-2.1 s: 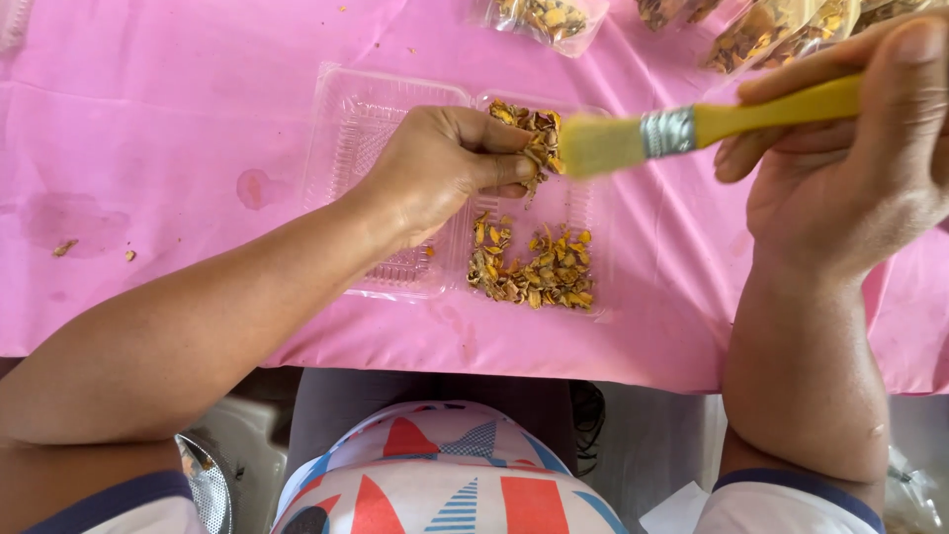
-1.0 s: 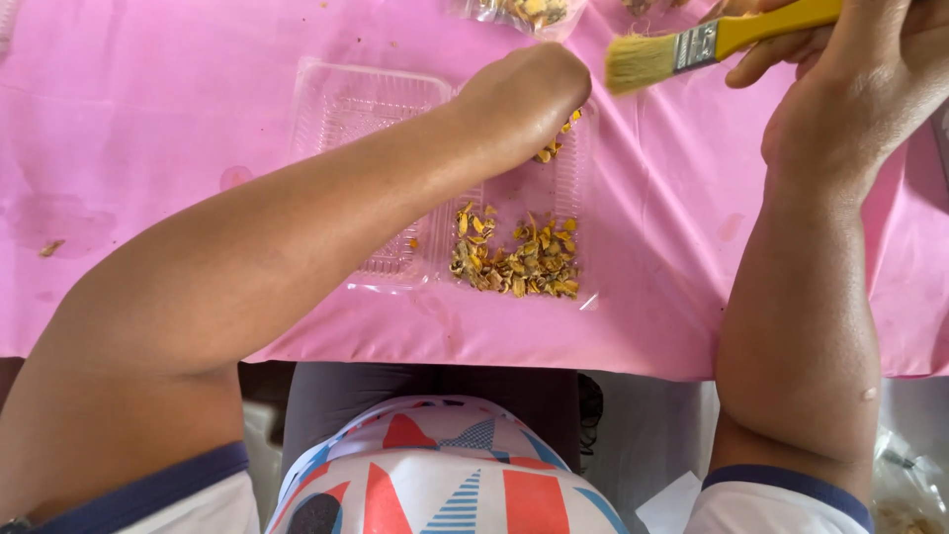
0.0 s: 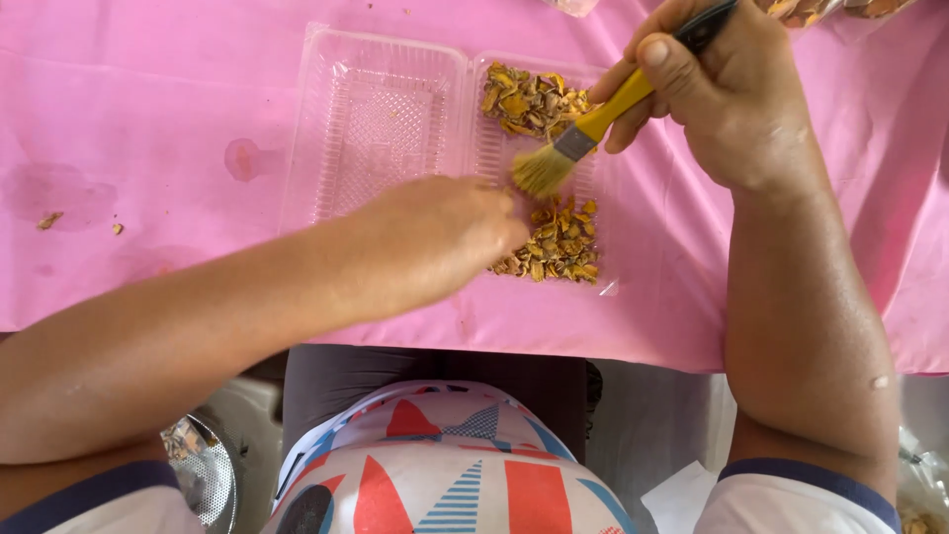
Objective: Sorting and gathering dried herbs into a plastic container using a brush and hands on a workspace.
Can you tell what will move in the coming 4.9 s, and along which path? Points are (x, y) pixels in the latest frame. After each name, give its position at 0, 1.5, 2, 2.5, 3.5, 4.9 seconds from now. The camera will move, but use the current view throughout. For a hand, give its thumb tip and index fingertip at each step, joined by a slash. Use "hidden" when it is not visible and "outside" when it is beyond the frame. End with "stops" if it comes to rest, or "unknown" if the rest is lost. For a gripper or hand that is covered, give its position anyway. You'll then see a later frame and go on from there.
yellow paintbrush: (630, 92) (654, 66) (644, 101) (642, 103) (643, 99) (704, 81)
left hand: (479, 254)/(479, 265) (516, 217)/(570, 227) (549, 225)/(551, 235) (502, 246)/(519, 258) (511, 246)/(512, 246) (522, 244)/(536, 222)
right hand: (644, 40)/(641, 47) (725, 11)/(709, 67) (654, 55)/(626, 93) (657, 53)/(630, 93) (652, 52)/(626, 89) (782, 18)/(704, 52)

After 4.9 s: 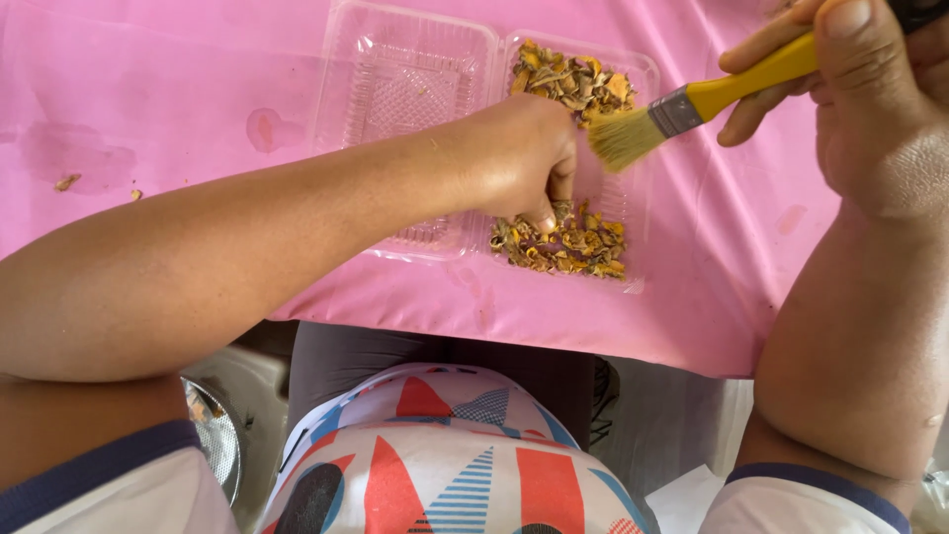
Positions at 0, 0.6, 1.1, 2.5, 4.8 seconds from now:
yellow paintbrush: (756, 77) (765, 110) (782, 97) (841, 46) (800, 17)
pinch of dried herb slices: (559, 215) (559, 210) (577, 194) (572, 103) hidden
left hand: (545, 237)/(560, 216) (566, 218)/(575, 202) (575, 196)/(575, 181) (565, 97)/(566, 85) (509, 71)/(532, 73)
right hand: (854, 12)/(757, 46) (844, 14)/(805, 45) outside/(797, 73) outside/(872, 27) outside/(809, 68)

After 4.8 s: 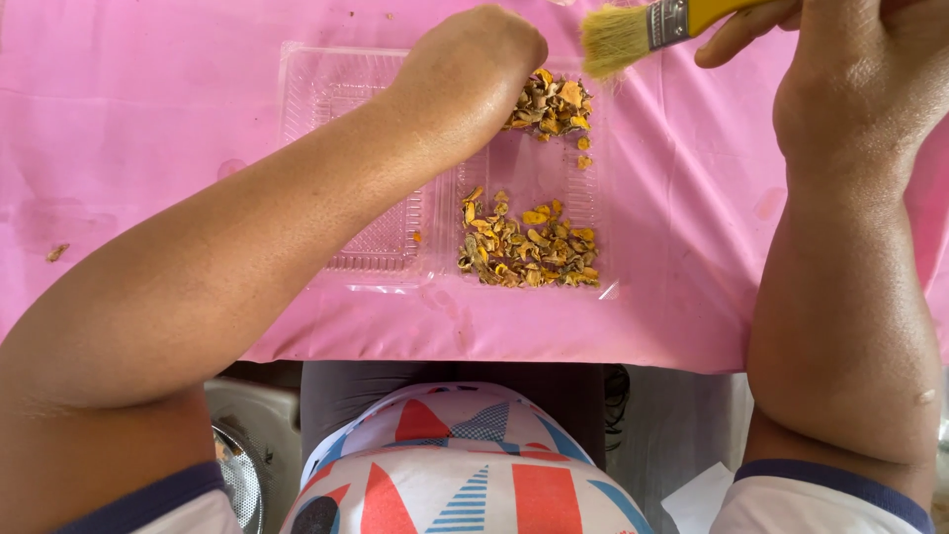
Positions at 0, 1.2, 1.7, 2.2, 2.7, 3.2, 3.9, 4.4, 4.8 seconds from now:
yellow paintbrush: (730, 4) hidden hidden (653, 47) (725, 64) (606, 120) (575, 160) (574, 185) (659, 115)
clear plastic clamshell container: (445, 172) (445, 172) (437, 136) (464, 163) (464, 163) (464, 163) (443, 160) stops
left hand: (466, 89)/(487, 88) (534, 167)/(548, 172) (517, 145)/(540, 147) (511, 185)/(523, 206) (492, 216)/(507, 239) (469, 346)/(494, 311) (459, 287)/(470, 268) (457, 269)/(466, 263) (454, 283)/(468, 264)

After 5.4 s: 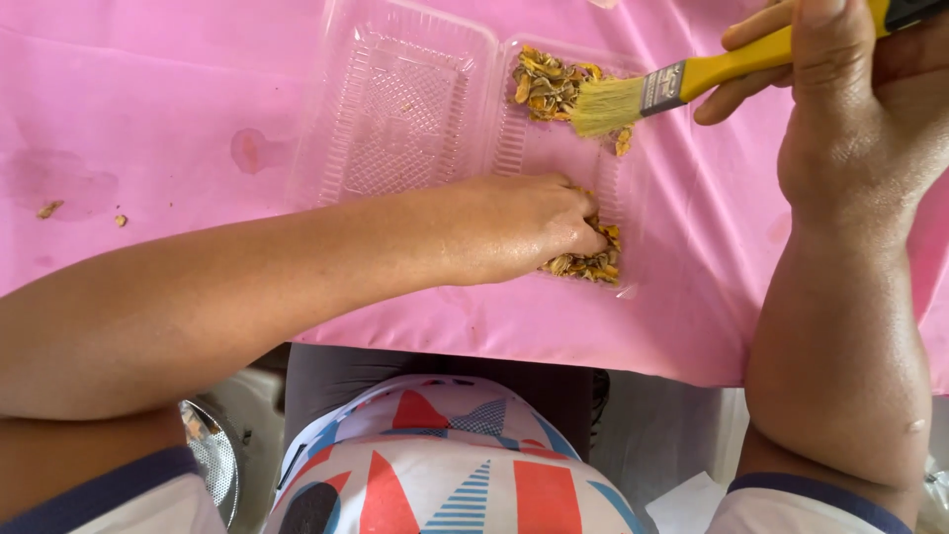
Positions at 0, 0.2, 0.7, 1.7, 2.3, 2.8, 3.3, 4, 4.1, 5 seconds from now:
yellow paintbrush: (749, 58) (748, 52) (751, 50) (717, 121) (714, 156) (764, 117) (798, 84) (870, 10) (862, 7) (671, 106)
left hand: (548, 248)/(565, 251) (547, 232)/(540, 244) (531, 215)/(549, 221) (560, 145)/(574, 111) (563, 147)/(575, 117) (558, 175)/(590, 131) (557, 141)/(565, 80) (543, 50)/(557, 72) (537, 58)/(551, 79) (547, 221)/(559, 224)
right hand: outside/(750, 33) outside/(743, 32) outside/(741, 39) (758, 104)/(772, 90) (753, 129)/(774, 124) (893, 50)/(848, 62) (934, 9)/(892, 29) outside outside (681, 44)/(677, 75)

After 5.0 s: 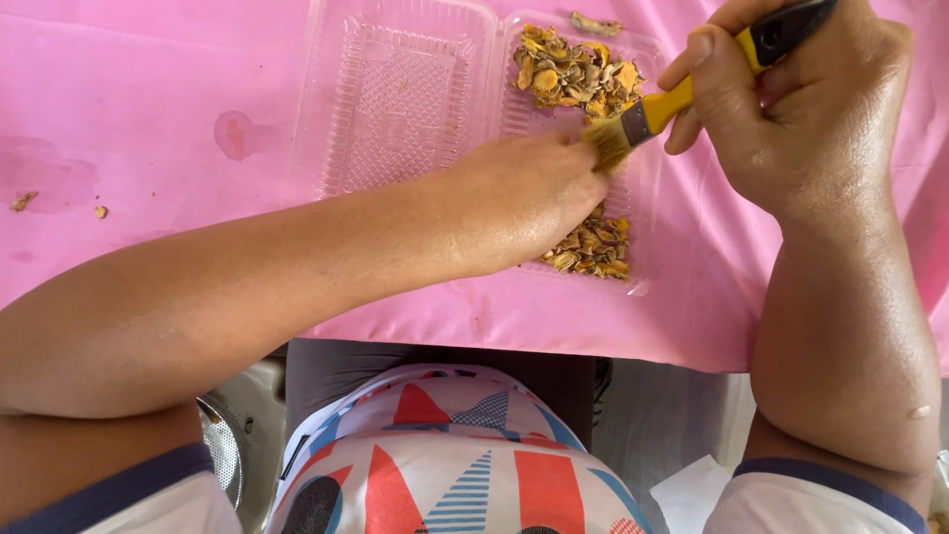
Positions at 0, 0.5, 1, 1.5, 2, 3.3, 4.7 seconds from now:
yellow paintbrush: (690, 90) (713, 86) (806, 57) (802, 48) (784, 53) (720, 85) (794, 120)
left hand: (553, 211)/(565, 214) (547, 242)/(557, 262) outside outside/(558, 5) (513, 41)/(528, 51) (534, 247)/(523, 261) (564, 151)/(574, 119)
right hand: (703, 22)/(697, 57) (732, 10)/(709, 63) outside outside outside/(812, 11) (732, 25)/(747, 44) outside/(894, 70)

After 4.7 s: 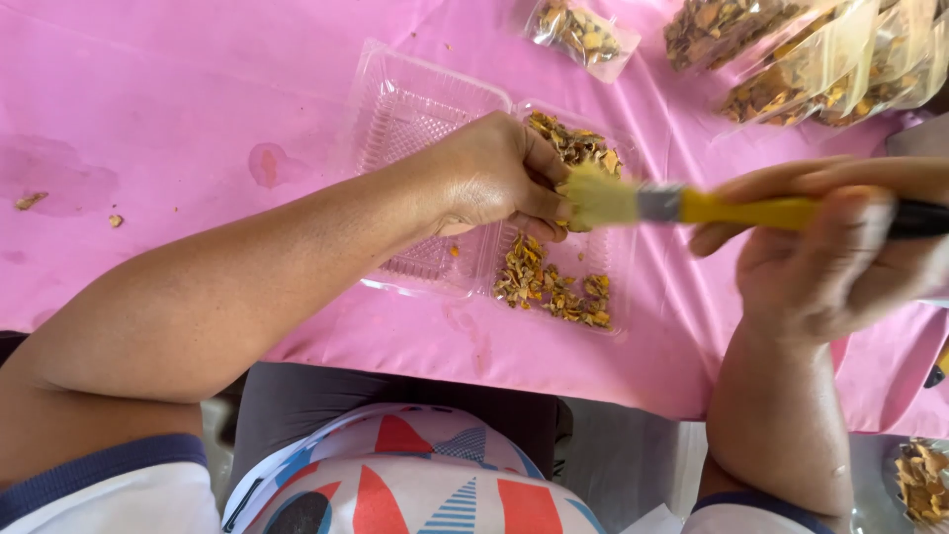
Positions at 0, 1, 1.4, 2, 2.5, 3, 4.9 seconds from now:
yellow paintbrush: (756, 212) (772, 190) (735, 203) (807, 189) (781, 207) (750, 188) (743, 162)
pinch of dried herb slices: (569, 208) (575, 194) (567, 207) (587, 168) (586, 169) (568, 171) hidden
left hand: (567, 216)/(573, 192) (563, 223)/(576, 209) (558, 231)/(570, 212) (582, 184)/(590, 163) (581, 177)/(587, 159) (564, 185)/(580, 174) (508, 246)/(519, 267)
right hand: (868, 204)/(818, 188) (901, 162)/(835, 161) (844, 161)/(792, 174) (927, 182)/(861, 174) (899, 176)/(826, 185) (885, 174)/(838, 153) (783, 127)/(750, 166)

